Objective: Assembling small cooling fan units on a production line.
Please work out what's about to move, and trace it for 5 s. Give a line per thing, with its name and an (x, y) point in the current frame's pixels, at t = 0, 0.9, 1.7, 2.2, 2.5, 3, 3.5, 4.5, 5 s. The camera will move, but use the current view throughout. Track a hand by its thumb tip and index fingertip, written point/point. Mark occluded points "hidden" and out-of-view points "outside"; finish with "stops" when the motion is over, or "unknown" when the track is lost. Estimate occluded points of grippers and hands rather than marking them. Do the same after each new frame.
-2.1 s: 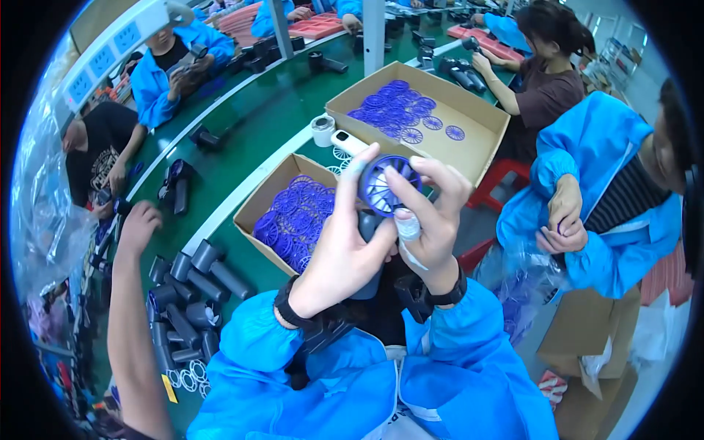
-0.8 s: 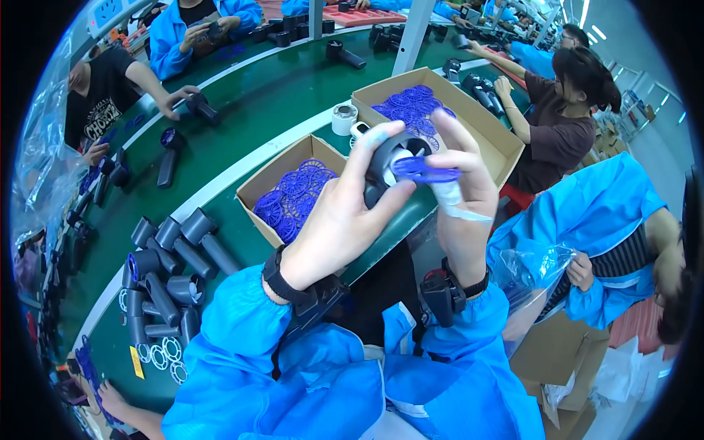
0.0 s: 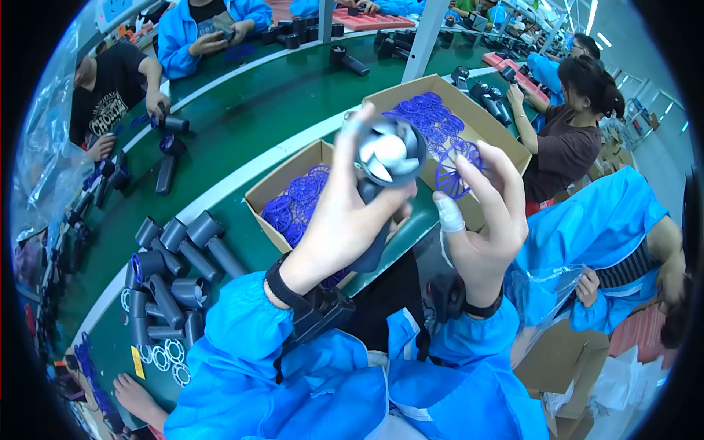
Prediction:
dark gray handheld fan: (385, 176) (398, 198) (368, 195) (420, 207) (405, 208) (388, 193) (288, 103) hidden hidden
purple round fan grille: (459, 168) (422, 188) (422, 177) (442, 189) (429, 190) (413, 193) (308, 76) hidden hidden
dark gray handheld fan: (349, 60) (349, 60) (349, 60) (349, 60) (349, 60) (349, 60) (349, 60) (295, 56) (321, 101)
left hand: (408, 195)/(371, 118) (406, 220)/(388, 136) (405, 205)/(396, 137) (431, 187)/(408, 141) (424, 191)/(401, 129) (415, 193)/(405, 129) (313, 97)/(300, 64) (294, 70)/(277, 59) (309, 79)/(285, 63)
right hand: (430, 198)/(447, 164) (417, 223)/(422, 188) (420, 209)/(431, 182) (439, 205)/(436, 149) (431, 203)/(435, 146) (431, 185)/(423, 154) (379, 231)/(370, 211) (335, 244)/(329, 236) (347, 230)/(338, 223)

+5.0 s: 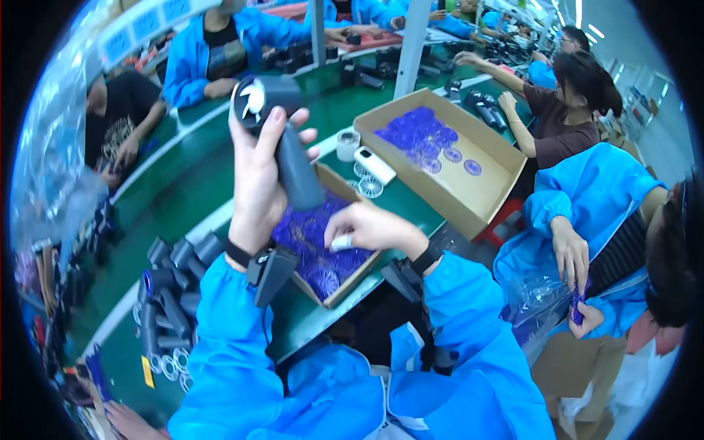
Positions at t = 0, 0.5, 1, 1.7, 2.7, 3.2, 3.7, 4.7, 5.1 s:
dark gray handheld fan: (278, 132) (257, 162) (288, 162) (290, 176) (343, 179) (343, 173) (328, 158) (223, 154) (223, 154)
purple round fan grille: hidden (335, 236) (354, 171) (361, 170) (354, 170) (357, 170) (332, 158) (225, 139) (225, 139)
dark gray handheld fan: hidden hidden hidden (330, 86) (330, 86) (330, 86) (330, 86) (306, 100) (303, 80)
left hand: (278, 110)/(262, 96) (293, 132)/(268, 109) (355, 186)/(278, 113) (363, 193)/(286, 131) (366, 200)/(341, 135) (355, 188)/(341, 138) (334, 175)/(323, 126) (325, 108)/(317, 103) (310, 92)/(300, 86)
right hand: (335, 246)/(328, 239) (346, 228)/(334, 218) (370, 185)/(385, 153) (377, 190)/(379, 154) (374, 204)/(358, 169) (367, 175)/(359, 145) (346, 202)/(349, 170) (329, 274)/(319, 258) (329, 250)/(321, 241)

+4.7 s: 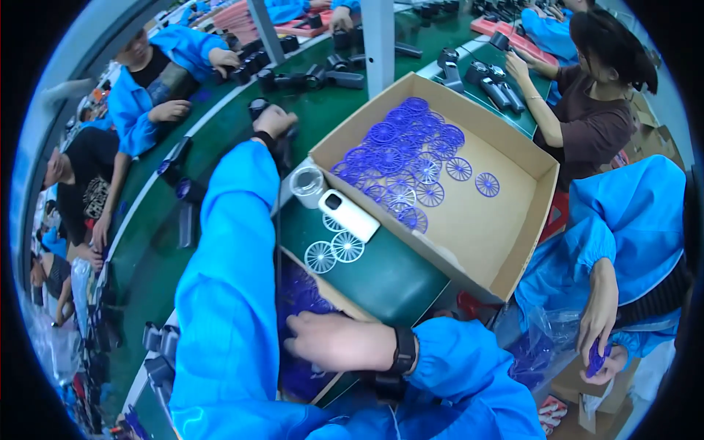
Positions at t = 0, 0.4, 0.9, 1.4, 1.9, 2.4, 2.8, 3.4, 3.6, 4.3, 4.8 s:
dark gray handheld fan: (266, 115) (235, 112) (218, 228) (214, 291) (230, 310) (293, 268) (311, 264) (313, 270) (308, 259) (248, 173) (215, 174)
purple round fan grille: hidden (304, 332) (285, 302) (282, 363) (291, 377) (257, 348) (261, 343) (251, 349) (251, 322) (224, 174) hidden
dark gray handheld fan: hidden hidden hidden hidden hidden (226, 171) (226, 171) (226, 171) (226, 171) (226, 171) (282, 112)
left hand: (290, 120)/(281, 115) (238, 136)/(230, 124) (213, 304)/(162, 231) (252, 381)/(99, 318) (279, 396)/(129, 341) (289, 344)/(195, 276) (306, 337)/(217, 271) (278, 369)/(224, 270) (247, 351)/(208, 259) (212, 189)/(211, 159) (276, 127)/(275, 117)
right hand: (312, 362)/(299, 346) (307, 337)/(297, 326) (285, 314)/(280, 272) (300, 357)/(262, 386) (291, 366)/(268, 397) (300, 359)/(240, 366) (306, 357)/(249, 366) (279, 366)/(226, 336) (266, 354)/(238, 268) (312, 328)/(292, 304) (313, 338)/(302, 327)

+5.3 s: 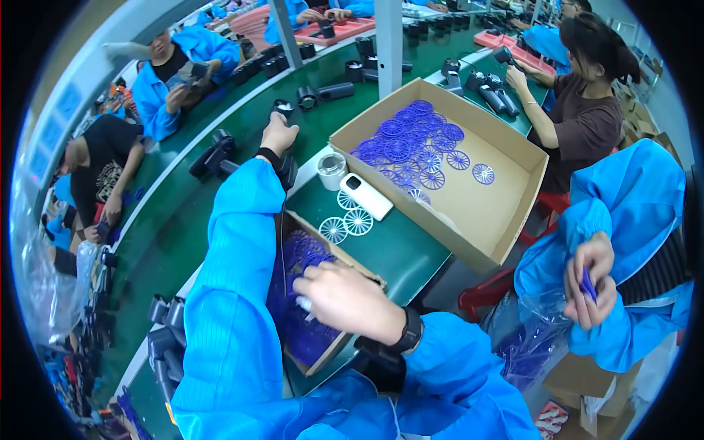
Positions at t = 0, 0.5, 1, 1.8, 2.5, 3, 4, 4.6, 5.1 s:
dark gray handheld fan: (283, 114) (221, 205) (249, 272) (332, 253) (341, 238) (340, 240) (208, 182) stops
purple round fan grille: hidden (341, 260) (338, 290) (318, 270) (302, 261) (313, 314) hidden hidden hidden
dark gray handheld fan: (324, 95) (324, 95) (324, 95) (324, 95) (324, 95) (324, 95) (277, 128) (225, 96) (300, 194)
left hand: (297, 125)/(284, 119) (260, 216)/(205, 153) (311, 298)/(155, 240) (351, 289)/(293, 192) (346, 287)/(291, 189) (325, 315)/(274, 225) (318, 112)/(310, 109) (242, 125)/(226, 117) (312, 248)/(221, 160)
right hand: (312, 302)/(307, 293) (349, 270)/(339, 238) (347, 310)/(350, 290) (341, 298)/(310, 284) (331, 272)/(293, 248) (312, 304)/(301, 226) (334, 326)/(325, 316) (325, 308)/(317, 307) (352, 220)/(350, 194)

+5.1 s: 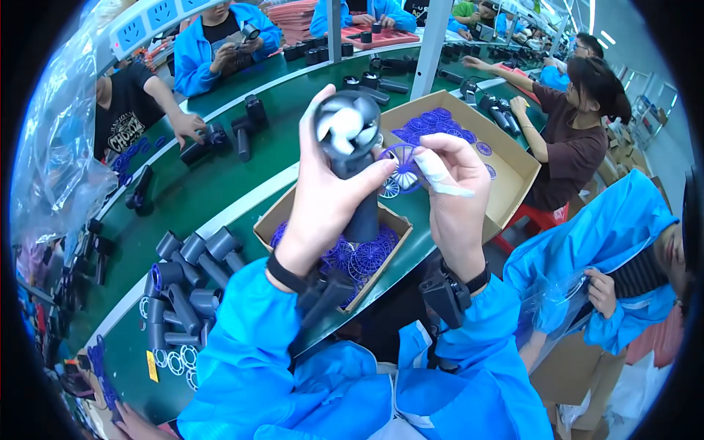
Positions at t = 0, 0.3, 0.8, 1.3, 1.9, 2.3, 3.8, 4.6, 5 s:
dark gray handheld fan: (351, 148) (353, 147) (348, 151) (369, 163) (370, 160) (365, 164) hidden (184, 175) (184, 175)
purple round fan grille: (403, 167) (424, 169) (418, 201) (385, 158) (391, 152) (388, 148) hidden hidden hidden
dark gray handheld fan: hidden hidden hidden (322, 100) (322, 100) (322, 100) (317, 106) (358, 144) (336, 147)
left hand: (390, 163)/(325, 90) (401, 179)/(324, 87) (393, 188)/(338, 86) (394, 183)/(363, 109) (400, 184)/(365, 114) (405, 180)/(373, 117) (330, 114)/(325, 103) (393, 174)/(326, 91) (385, 176)/(291, 93)
right hand: (421, 150)/(421, 133) (420, 178)/(416, 160) (451, 201)/(408, 182) (388, 191)/(383, 155) (393, 188)/(389, 152) (390, 158)/(385, 128) (346, 253)/(336, 237) (408, 176)/(408, 158) (398, 191)/(417, 161)

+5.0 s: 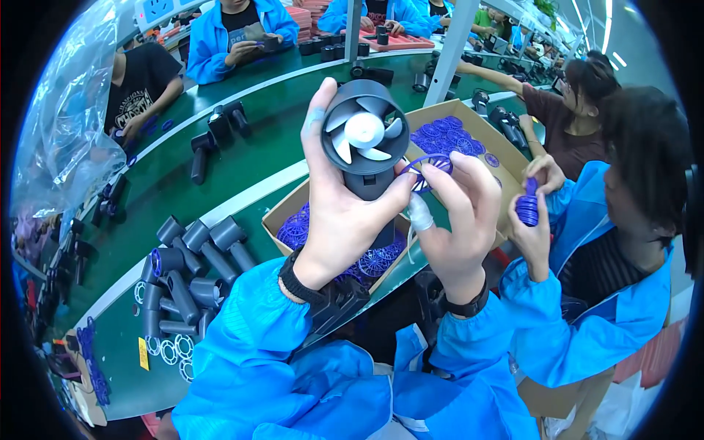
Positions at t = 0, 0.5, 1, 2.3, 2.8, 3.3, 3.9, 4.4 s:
dark gray handheld fan: (366, 143) (391, 160) (398, 165) (313, 103) hidden hidden (271, 129) (271, 129)
purple round fan grille: (427, 173) (416, 158) (414, 157) (323, 96) hidden hidden hidden hidden
dark gray handheld fan: (382, 88) (382, 88) (382, 88) (382, 88) (325, 104) (300, 84) (365, 154) (373, 157)
left hand: (408, 177)/(322, 85) (404, 182)/(375, 101) (406, 190)/(385, 109) (319, 121)/(318, 79) (322, 108)/(321, 92) (313, 94)/(300, 81) (413, 186)/(354, 92) (412, 182)/(355, 97)
right hand: (417, 193)/(441, 164) (413, 193)/(429, 150) (402, 191)/(415, 150) (365, 204)/(368, 177) (342, 251)/(337, 245) (336, 237)/(329, 227) (432, 195)/(437, 172) (420, 204)/(428, 175)

